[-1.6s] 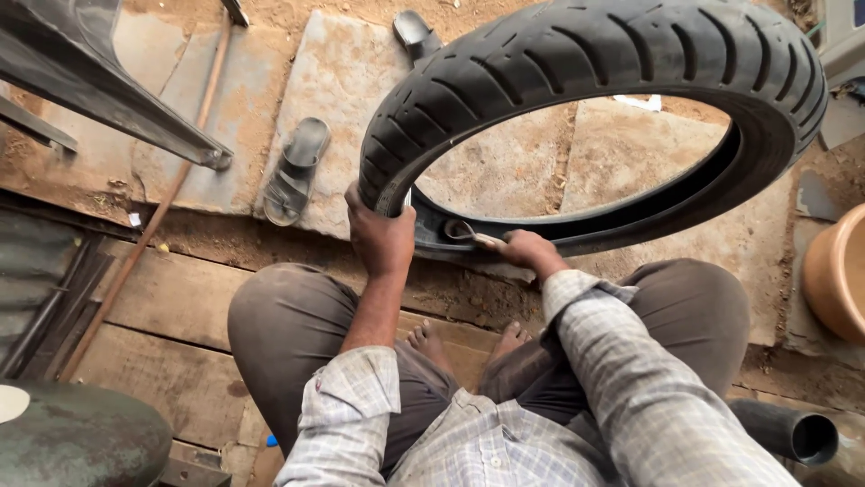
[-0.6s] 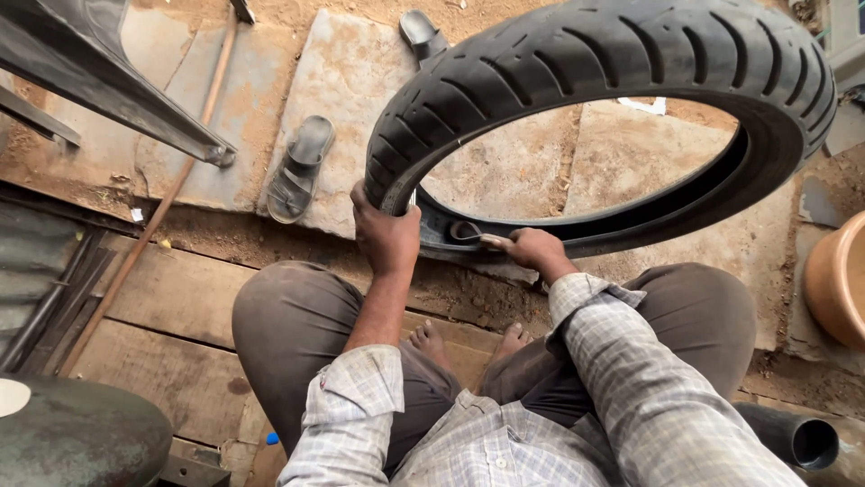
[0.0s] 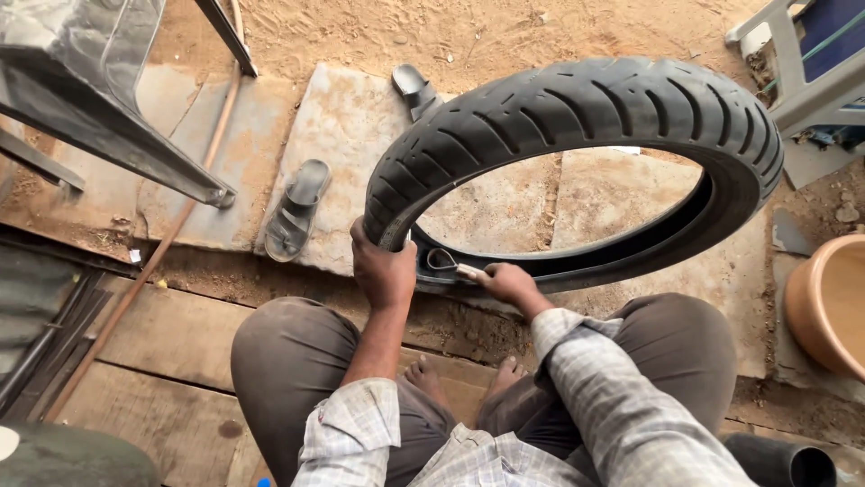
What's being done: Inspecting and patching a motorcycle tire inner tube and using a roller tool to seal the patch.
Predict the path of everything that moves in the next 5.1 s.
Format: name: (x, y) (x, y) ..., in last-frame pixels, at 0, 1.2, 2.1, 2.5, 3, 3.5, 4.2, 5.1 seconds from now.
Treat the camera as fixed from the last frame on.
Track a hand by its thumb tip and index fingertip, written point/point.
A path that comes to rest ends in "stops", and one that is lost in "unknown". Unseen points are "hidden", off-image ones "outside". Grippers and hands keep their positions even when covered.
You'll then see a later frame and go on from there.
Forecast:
black motorcycle tire: (574, 124) (579, 131) (579, 138) (579, 138) (580, 139) (575, 136) (573, 133) (580, 101)
wooden-handled tool with metal loop: (461, 268) (479, 273) (483, 278) (480, 277) (479, 274) (473, 273) (468, 266) (477, 271)
right hand: (473, 275)/(486, 277) (483, 277)/(502, 282) (490, 281)/(504, 283) (485, 280)/(502, 281) (485, 278)/(499, 283) (479, 278)/(496, 280) (474, 272)/(489, 275) (493, 294)/(482, 266)

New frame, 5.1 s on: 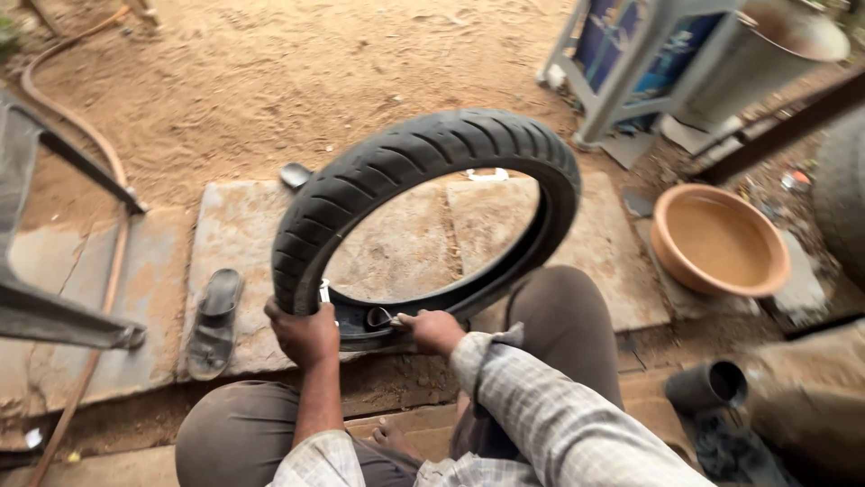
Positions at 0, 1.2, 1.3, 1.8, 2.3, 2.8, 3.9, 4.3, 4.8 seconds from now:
black motorcycle tire: (427, 154) (444, 198) (446, 187) (424, 139) (381, 122) (414, 138) (435, 168) (437, 170) (428, 171)
wooden-handled tool with metal loop: (396, 321) (391, 319) (393, 320) (367, 316) (374, 320) (367, 319) (380, 316) stops
left hand: (325, 304)/(278, 295) (316, 304)/(278, 305) (314, 305)/(277, 309) (321, 316)/(280, 312) (318, 319)/(275, 320) (322, 319)/(275, 315) (325, 315)/(283, 308) stops
right hand: (416, 336)/(400, 314) (399, 335)/(392, 323) (398, 330)/(394, 319) (382, 326)/(365, 310) (398, 326)/(369, 314) (394, 321)/(364, 313) (409, 324)/(373, 311) stops

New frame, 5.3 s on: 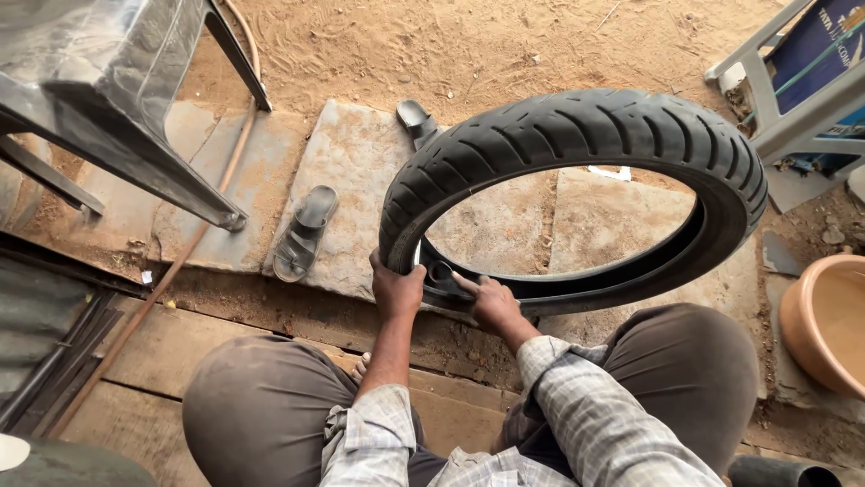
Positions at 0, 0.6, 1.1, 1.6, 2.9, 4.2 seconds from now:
wooden-handled tool with metal loop: (457, 279) (460, 281) (465, 286) (458, 281) (460, 271) (477, 277)
right hand: (487, 300)/(452, 274) (496, 309)/(456, 278) (494, 305)/(458, 278) (490, 303)/(453, 276) (487, 298)/(460, 272) (504, 298)/(471, 275)

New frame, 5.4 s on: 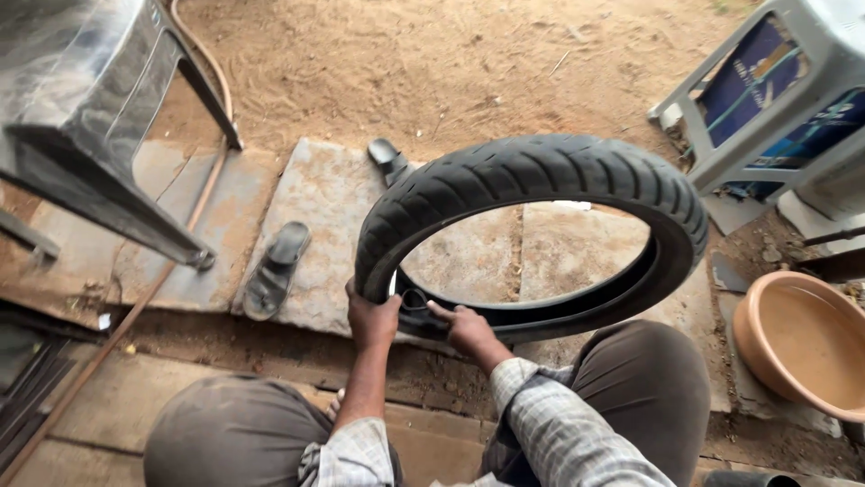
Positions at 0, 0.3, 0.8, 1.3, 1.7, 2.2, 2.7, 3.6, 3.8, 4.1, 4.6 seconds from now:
right hand: (459, 330)/(430, 304) (465, 327)/(437, 310) (455, 323)/(424, 302) (461, 326)/(426, 307) (459, 328)/(423, 308) (460, 332)/(430, 308) (458, 331)/(428, 308) (446, 321)/(456, 320) (443, 320)/(453, 318) (449, 330)/(460, 337) (452, 327)/(464, 341)

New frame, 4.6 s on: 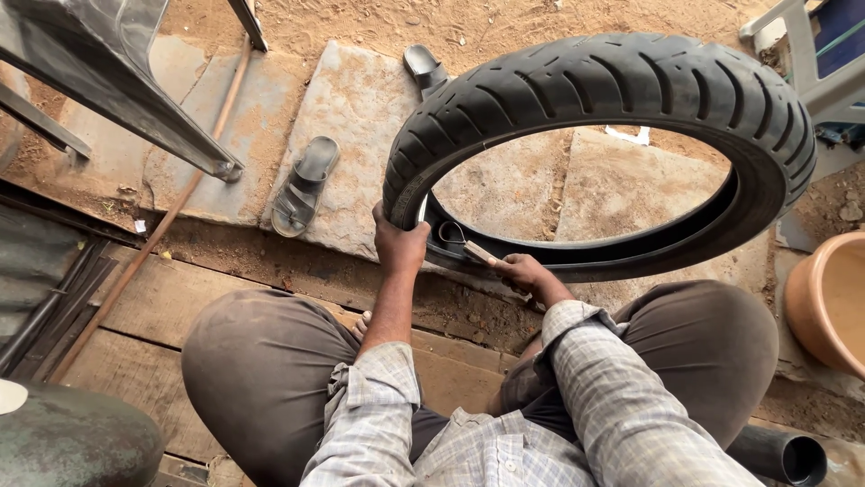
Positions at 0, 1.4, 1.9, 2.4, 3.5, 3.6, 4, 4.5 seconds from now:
right hand: (488, 260)/(498, 276) (474, 250)/(497, 275) (470, 252)/(482, 253) (471, 254)/(484, 254) (471, 254)/(483, 254) (472, 255)/(485, 255) (474, 257)/(486, 258) (481, 259)/(493, 261)

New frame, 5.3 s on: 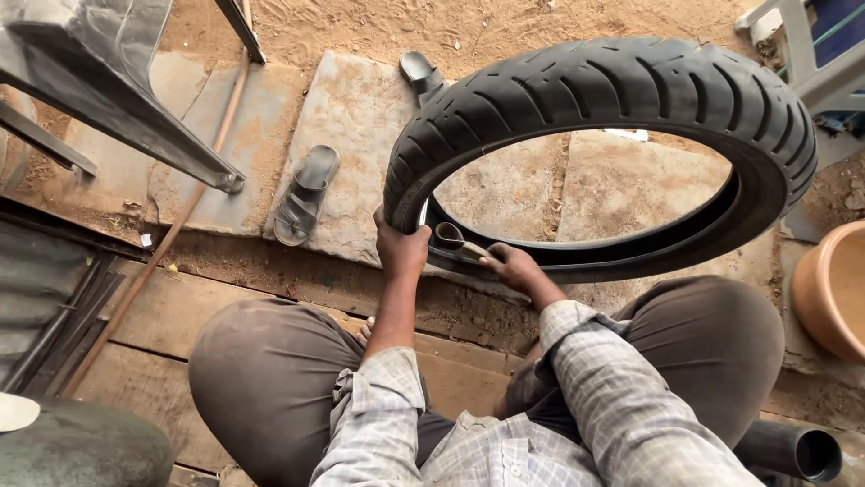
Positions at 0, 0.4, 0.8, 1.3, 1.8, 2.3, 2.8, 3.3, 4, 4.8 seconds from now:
black motorcycle tire: (600, 107) (607, 115) (601, 115) (612, 137) (605, 101) (604, 129) (591, 90) (593, 97) (603, 105) (601, 97)

